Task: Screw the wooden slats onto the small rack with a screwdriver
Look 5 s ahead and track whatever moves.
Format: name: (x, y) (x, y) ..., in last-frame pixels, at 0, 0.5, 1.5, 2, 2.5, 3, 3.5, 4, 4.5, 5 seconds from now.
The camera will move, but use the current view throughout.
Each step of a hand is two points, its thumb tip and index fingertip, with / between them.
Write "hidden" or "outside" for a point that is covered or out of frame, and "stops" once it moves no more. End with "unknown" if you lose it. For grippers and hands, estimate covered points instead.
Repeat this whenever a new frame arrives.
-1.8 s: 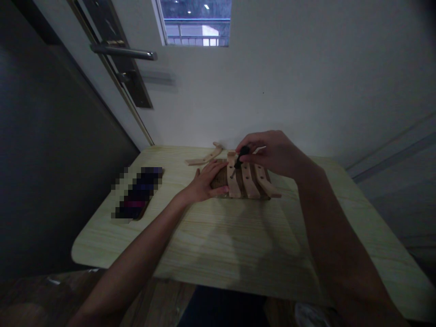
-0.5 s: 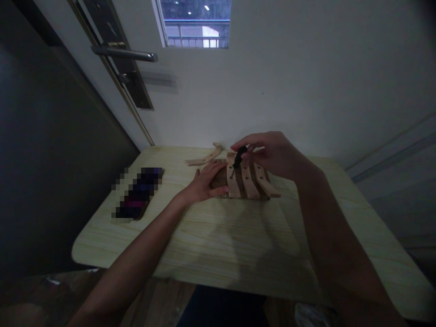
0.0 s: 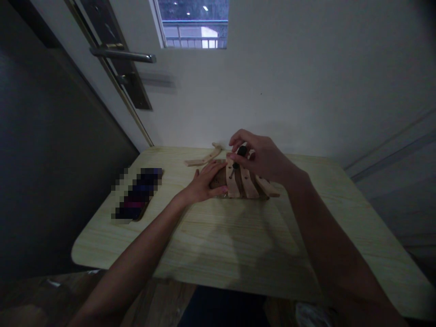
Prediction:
right hand: (229, 158)/(233, 151) (229, 161)/(243, 157) (223, 163)/(236, 153) (228, 157)/(243, 156) (236, 160)/(232, 155) (233, 160)/(231, 155) (228, 158)/(241, 154) (233, 159)/(233, 156) (237, 160)/(231, 154) (227, 154)/(238, 152)

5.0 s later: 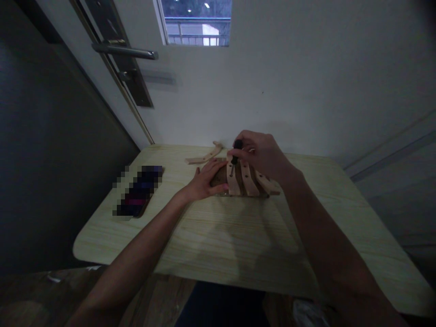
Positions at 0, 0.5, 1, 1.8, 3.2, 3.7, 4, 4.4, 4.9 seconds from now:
right hand: (228, 152)/(239, 150) (233, 146)/(238, 144) (229, 147)/(245, 149) (228, 150)/(240, 148) (232, 148)/(236, 142) (236, 145)/(228, 144) (231, 148)/(232, 148) (228, 156)/(231, 149) (229, 151)/(235, 139)

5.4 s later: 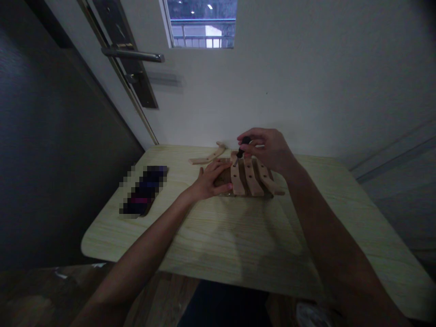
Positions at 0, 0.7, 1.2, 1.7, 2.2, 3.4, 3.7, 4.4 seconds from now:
curved light wooden slat: (211, 156) (211, 156) (211, 156) (211, 156) (211, 156) (202, 164) (223, 170) (225, 176)
left hand: (233, 188)/(234, 164) (233, 188)/(234, 164) (232, 188)/(233, 164) (233, 188)/(232, 163) (234, 188)/(233, 163) (211, 164)/(211, 162) (224, 188)/(233, 184) (224, 172)/(221, 160)
right hand: (238, 148)/(238, 144) (231, 151)/(247, 144) (234, 150)/(240, 147) (236, 144)/(252, 142) (239, 141)/(237, 136) (245, 141)/(241, 135) (247, 136)/(242, 129) (242, 133)/(239, 130)

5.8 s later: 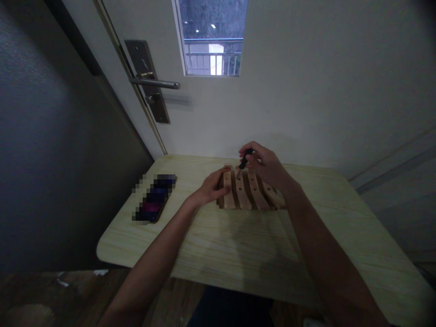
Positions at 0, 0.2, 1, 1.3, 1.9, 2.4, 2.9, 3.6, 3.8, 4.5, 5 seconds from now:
left hand: (231, 189)/(231, 171) (231, 189)/(231, 170) (212, 182)/(210, 181) (209, 181)/(209, 184) (224, 176)/(228, 172) (225, 176)/(228, 176) (227, 178)/(229, 178) (227, 178)/(229, 174) (228, 181)/(230, 173) (227, 180)/(228, 174) (226, 179)/(229, 178)

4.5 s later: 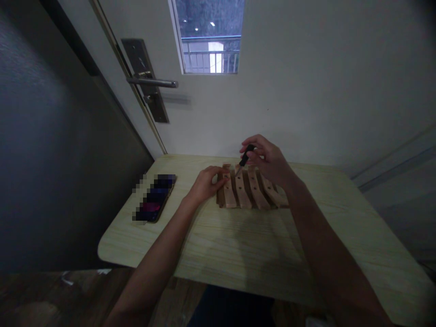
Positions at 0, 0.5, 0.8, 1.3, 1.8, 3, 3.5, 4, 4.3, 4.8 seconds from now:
small black-handled screwdriver: (245, 157) (245, 157) (244, 157) (237, 158) (236, 159) (235, 160) (235, 159) (235, 160) stops
right hand: (245, 152)/(245, 148) (245, 152)/(245, 147) (244, 152)/(244, 147) (238, 156)/(237, 152) (237, 156)/(236, 153) (236, 158)/(235, 157) (237, 157)/(235, 156) (237, 158)/(234, 156) (236, 156)/(228, 157) (232, 159)/(228, 156)

